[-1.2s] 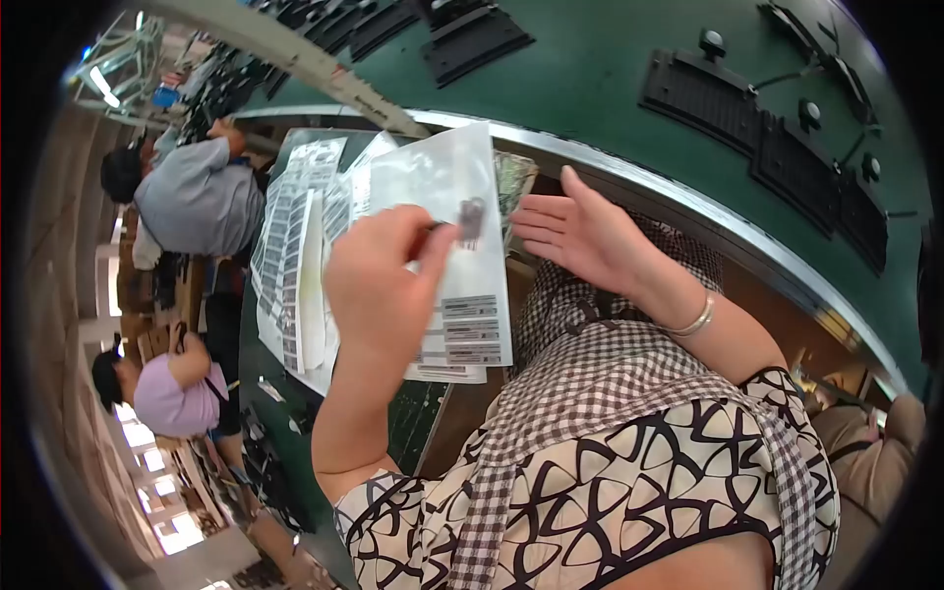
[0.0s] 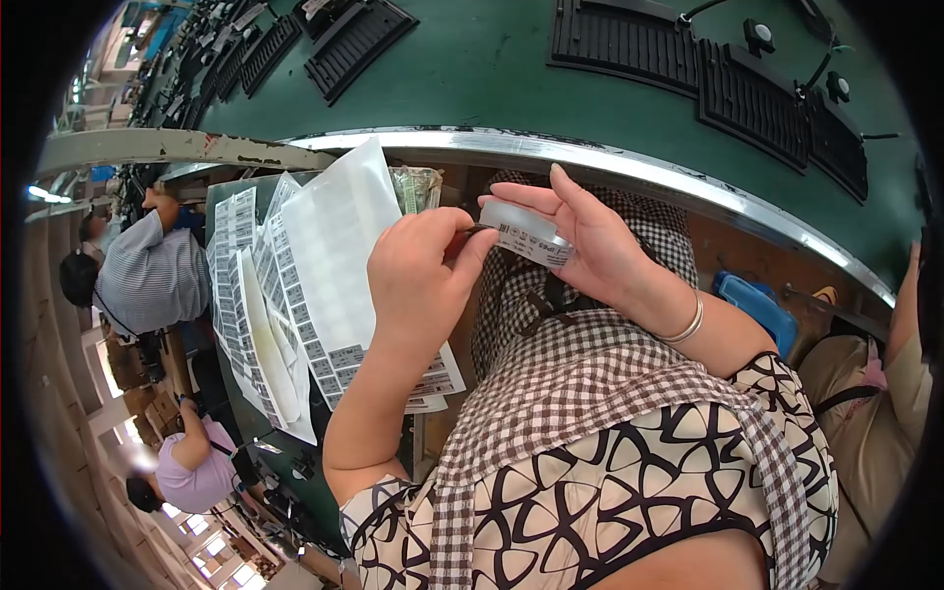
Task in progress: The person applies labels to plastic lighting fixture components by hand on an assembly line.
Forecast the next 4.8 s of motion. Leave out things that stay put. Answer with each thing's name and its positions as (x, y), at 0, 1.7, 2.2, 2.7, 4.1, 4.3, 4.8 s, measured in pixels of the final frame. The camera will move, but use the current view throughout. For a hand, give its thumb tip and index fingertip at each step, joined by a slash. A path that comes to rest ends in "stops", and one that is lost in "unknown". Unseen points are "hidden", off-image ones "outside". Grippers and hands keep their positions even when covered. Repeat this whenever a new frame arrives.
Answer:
black floodlight with sensor and cable: (622, 40) (608, 46) (573, 67) (542, 87) (576, 99) (572, 110) (574, 113)
silver printed label: (527, 237) (525, 130) (533, 80) (540, 30) outside outside outside
left hand: (489, 237)/(466, 238) (465, 136)/(463, 140) unknown
right hand: (555, 167)/(492, 190) (698, 11)/(709, 15) unknown

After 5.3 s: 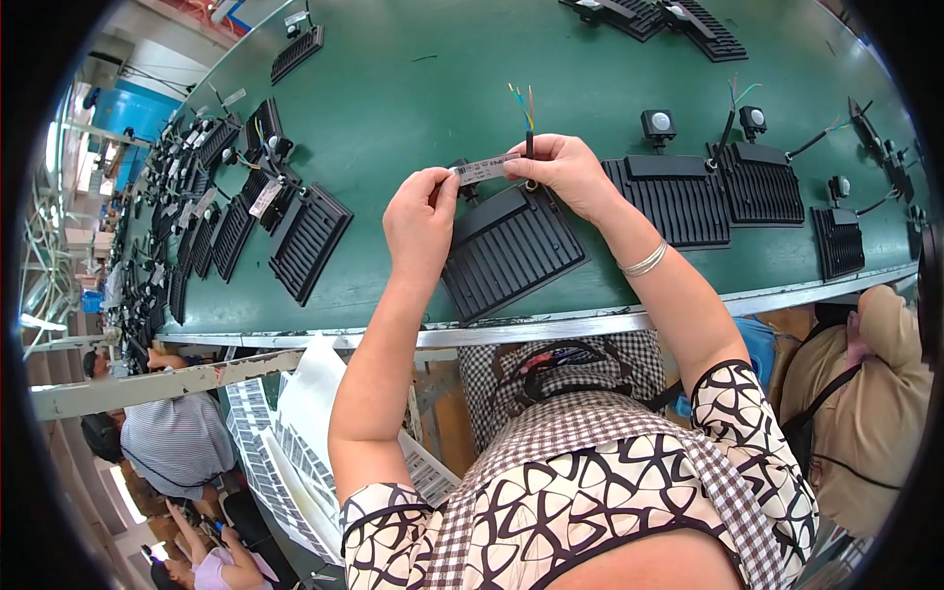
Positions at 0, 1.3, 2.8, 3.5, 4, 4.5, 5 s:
black floodlight with sensor and cable: (512, 251) (299, 258) stops
silver printed label: hidden hidden (381, 500) (375, 479) (491, 425) (492, 411) (492, 412)
small red-handled blade: hidden (311, 358) hidden (357, 488) (446, 446) (441, 420) (441, 414)
left hand: (452, 177)/(448, 180) (304, 359)/(317, 355) (378, 511)/(369, 518) (367, 486)/(352, 490) (454, 448)/(438, 449) (457, 414)/(439, 415) (456, 409)/(438, 409)
right hand: (507, 165)/(505, 160) (418, 342)/(411, 333) (369, 501)/(351, 483) (452, 351)/(431, 373) (491, 346)/(450, 371) (497, 356)/(452, 379) (493, 362)/(452, 389)

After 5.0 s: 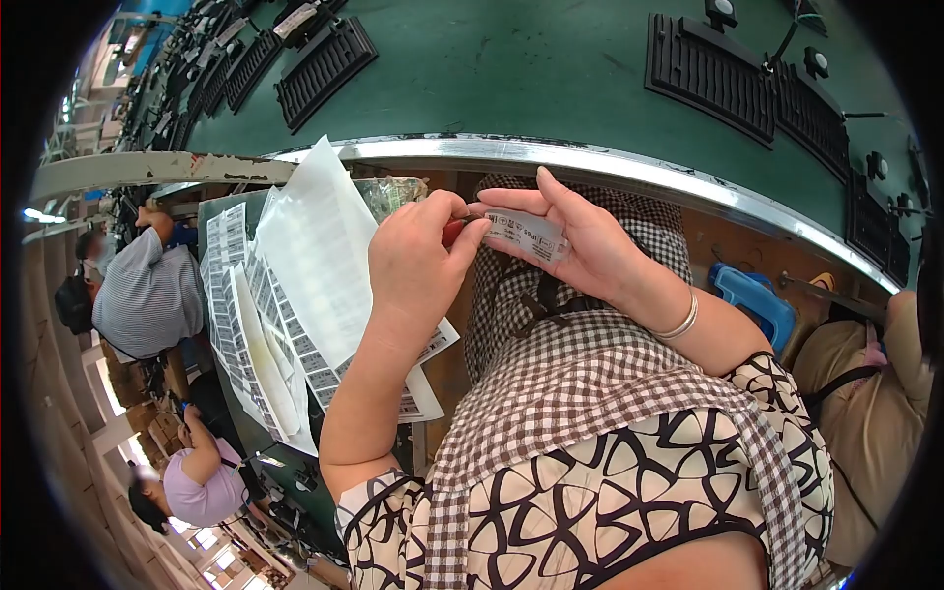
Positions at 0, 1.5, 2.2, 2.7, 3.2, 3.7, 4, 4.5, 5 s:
black floodlight with sensor and cable: (711, 80) (544, 7) (524, 82) (518, 71) (516, 67) (524, 81) stops
silver printed label: (525, 236) (423, 71) (430, 2) outside outside outside outside outside outside
left hand: (479, 224)/(456, 219) (384, 141)/(380, 142) (392, 72)/(386, 76) (373, 55)/(372, 54) outside outside outside (465, 9)/(459, 12) (462, 10)/(457, 11)
right hand: (542, 167)/(481, 195) outside outside outside outside outside (545, 3)/outside (512, 8)/outside outside

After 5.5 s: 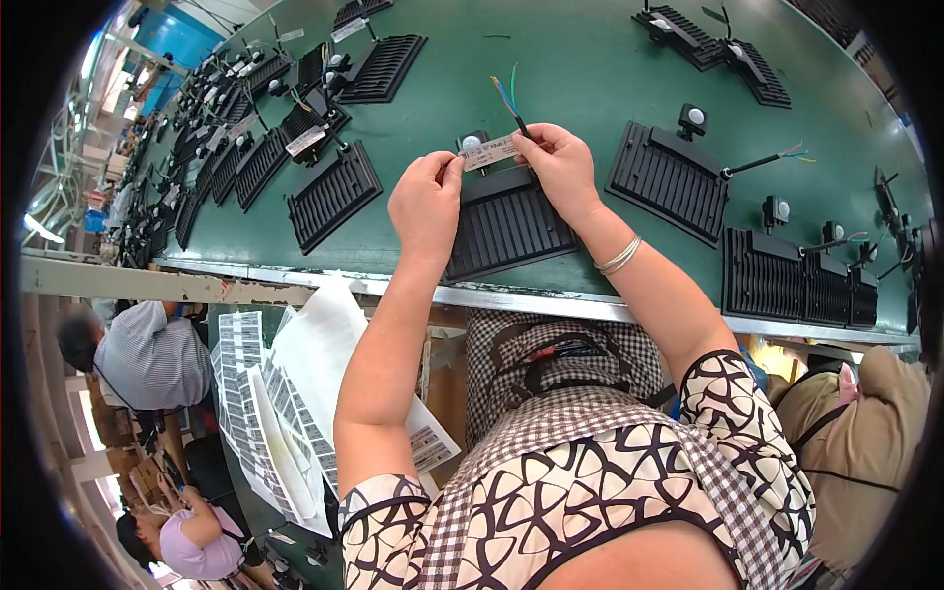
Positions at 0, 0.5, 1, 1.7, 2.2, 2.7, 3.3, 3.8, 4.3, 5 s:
black floodlight with sensor and cable: (509, 224) (509, 226) (487, 206) (319, 163) stops
silver printed label: (490, 152) (499, 137) (490, 138) (300, 115) stops
silver printed label: hidden hidden hidden hidden hidden (361, 465) (361, 465) (363, 462) (368, 491) (518, 397)
small red-handled blade: hidden hidden hidden hidden (516, 204) (308, 404) (337, 476) (341, 478) (320, 515) (482, 440)
left hand: (458, 160)/(453, 164) (456, 131)/(448, 134) (489, 261)/(485, 209) (326, 196)/(304, 182) (515, 214)/(519, 213) (311, 409)/(308, 405) (339, 478)/(334, 480) (349, 478)/(339, 483) (334, 503)/(328, 505) (481, 440)/(467, 443)
right hand: (514, 136)/(514, 137) (527, 125)/(527, 121) (514, 266)/(507, 207) (329, 185)/(318, 153) (629, 231)/(622, 221) (449, 418)/(434, 407) (382, 475)/(350, 465) (365, 471)/(346, 453) (314, 417)/(320, 411) (539, 294)/(488, 306)

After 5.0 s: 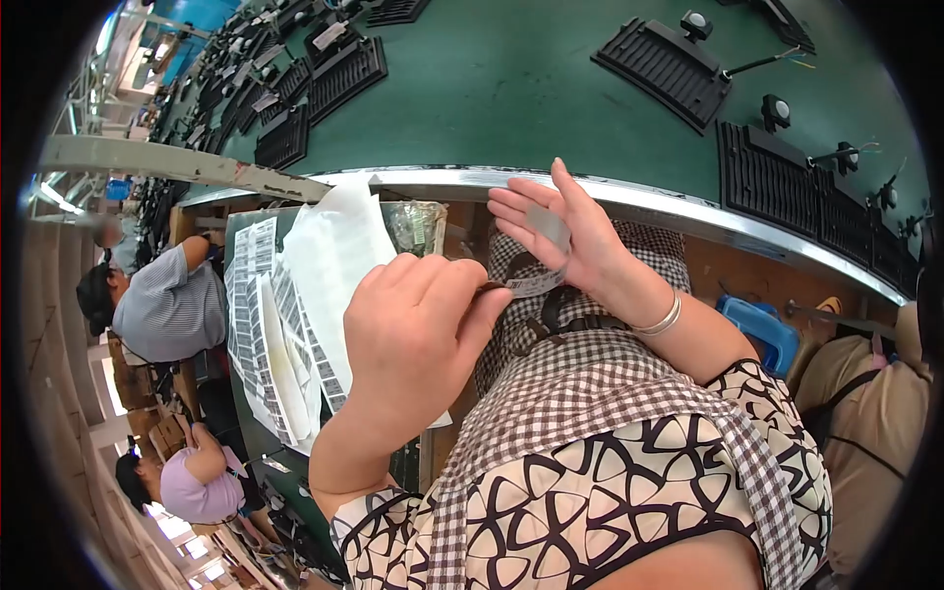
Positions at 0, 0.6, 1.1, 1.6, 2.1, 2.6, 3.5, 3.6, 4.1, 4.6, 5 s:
black floodlight with sensor and cable: (662, 74) (662, 74) (662, 74) (662, 74) (660, 64) (595, 117) (581, 104) (580, 103) (589, 103) (592, 98) (593, 97)
silver printed label: (537, 274) (537, 252) (536, 252) (535, 254) (507, 195) (462, 172) (506, 55) (516, 11) outside outside outside
small red-handled blade: (488, 286) (479, 244) (478, 244) (477, 244) (442, 217) (395, 210) (426, 80) hidden hidden hidden hidden
left hand: (488, 290)/(469, 283) (496, 247)/(475, 244) unknown
right hand: (560, 161)/(508, 187) (562, 181)/(498, 204) (560, 182)/(496, 207) (559, 186)/(496, 211) (625, 46)/(645, 24) (506, 118)/(515, 83) outside/(582, 9) outside/(580, 6) (601, 4)/(589, 6) outside outside

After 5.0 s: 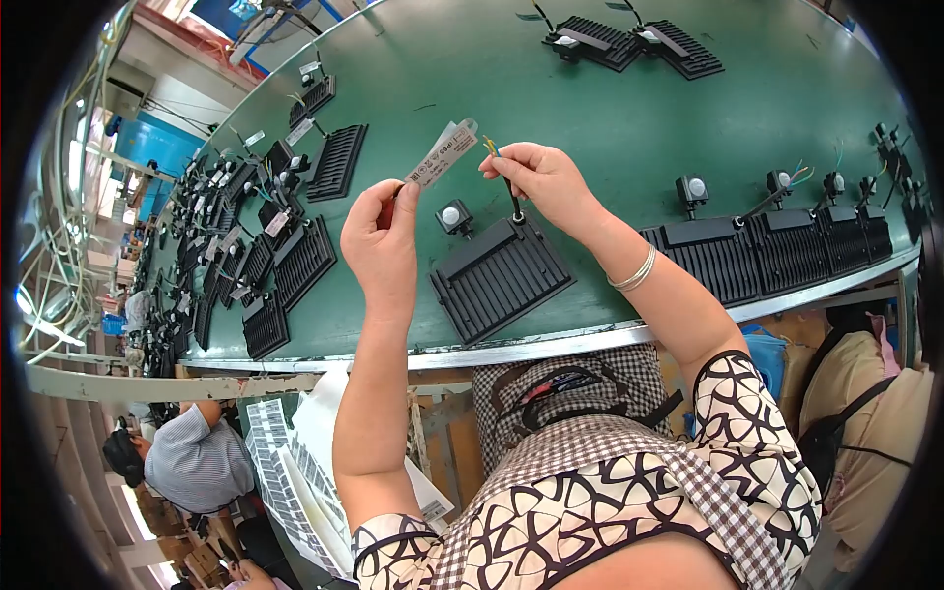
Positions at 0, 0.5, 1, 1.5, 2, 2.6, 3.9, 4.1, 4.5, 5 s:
silver printed label: (443, 153) (458, 208) (452, 224) (431, 180) (437, 176) (455, 175) (480, 202) (477, 202) (472, 203) (479, 175)
small red-handled blade: hidden (399, 263) (431, 306) (411, 250) hidden hidden hidden hidden hidden hidden
left hand: (412, 187)/(406, 191) (422, 241)/(413, 242) (424, 255)/(429, 253) (402, 217)/(402, 214) (405, 209)/(405, 206) (419, 202)/(418, 202) (449, 218)/(445, 221) (448, 218)/(443, 221) (446, 217)/(441, 221) (396, 208)/(388, 212)
right hand: (494, 163)/(483, 163) (525, 204)/(514, 194) (513, 230)/(501, 220) (510, 135)/(494, 141) (487, 169)/(480, 172) (488, 171)/(478, 176) (489, 212)/(490, 193) (480, 206)/(480, 194) (493, 190)/(493, 188) (494, 180)/(493, 179)

